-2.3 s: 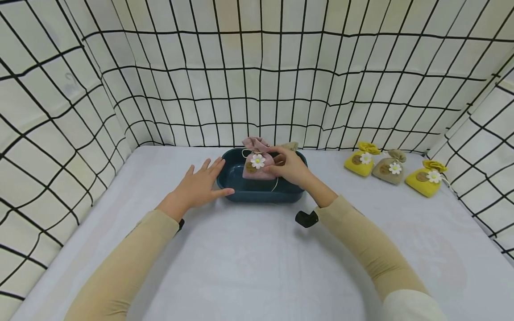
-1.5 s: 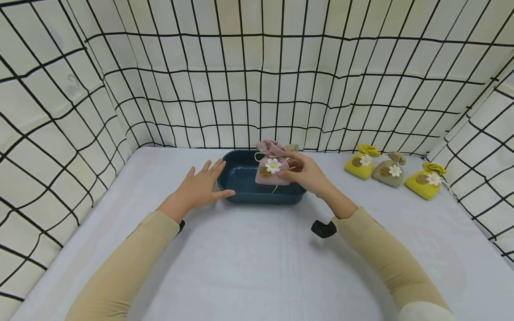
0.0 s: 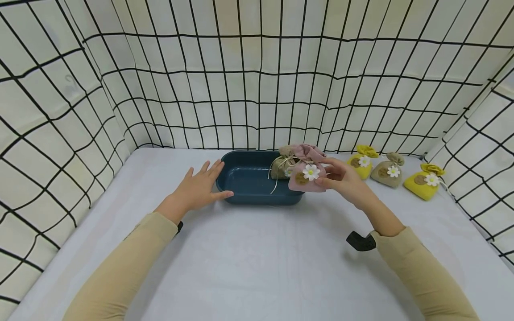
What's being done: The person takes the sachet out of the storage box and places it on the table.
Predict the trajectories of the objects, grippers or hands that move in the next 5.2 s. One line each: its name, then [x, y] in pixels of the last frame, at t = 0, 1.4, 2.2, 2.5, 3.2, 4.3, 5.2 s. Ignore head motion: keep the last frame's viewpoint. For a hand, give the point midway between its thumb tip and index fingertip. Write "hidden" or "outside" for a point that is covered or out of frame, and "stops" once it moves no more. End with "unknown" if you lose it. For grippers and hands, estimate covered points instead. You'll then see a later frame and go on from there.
pink sachet with white flower: [308, 173] [351, 178] [356, 183] [358, 186] [362, 186] stops
right hand: [307, 170] [348, 176] [354, 182] [355, 184] [359, 184] stops

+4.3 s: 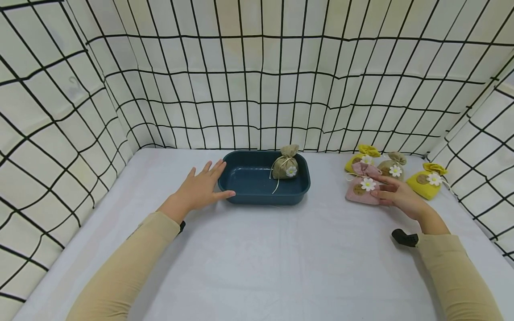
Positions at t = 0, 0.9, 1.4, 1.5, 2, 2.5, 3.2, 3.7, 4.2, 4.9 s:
right hand: [361, 185] [361, 185] [365, 185] [367, 184] [374, 178] [366, 171] [332, 164] [313, 159] [294, 156] [288, 148]

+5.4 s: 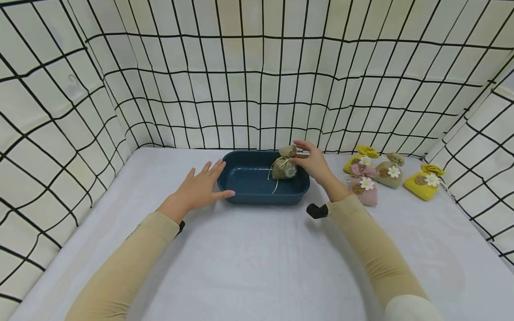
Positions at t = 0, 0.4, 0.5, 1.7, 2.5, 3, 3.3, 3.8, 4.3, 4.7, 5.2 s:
beige sachet with white flower: [285, 166] [284, 167] [282, 167] [274, 167] [267, 169] [267, 169] [267, 168] [267, 169] [269, 166] [272, 163] [275, 163]
right hand: [282, 150] [277, 156] [275, 156] [271, 166] [262, 169] [260, 167] [261, 166] [260, 166] [261, 164] [265, 160] [269, 160]

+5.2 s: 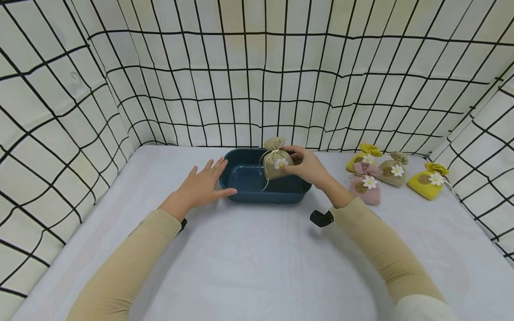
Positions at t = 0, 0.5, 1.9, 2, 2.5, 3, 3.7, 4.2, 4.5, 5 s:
beige sachet with white flower: [277, 161] [281, 164] [314, 164] [318, 163] [335, 162] [357, 161] [385, 165] [402, 170] [407, 174] [410, 183]
right hand: [271, 158] [275, 162] [311, 161] [315, 161] [333, 159] [352, 158] [382, 164] [399, 170] [405, 174] [407, 183]

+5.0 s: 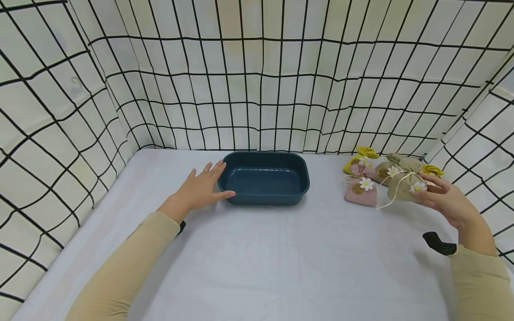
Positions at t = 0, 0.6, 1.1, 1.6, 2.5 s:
beige sachet with white flower: [406, 184] [409, 193] [406, 195] stops
right hand: [403, 184] [406, 193] [403, 195] unknown

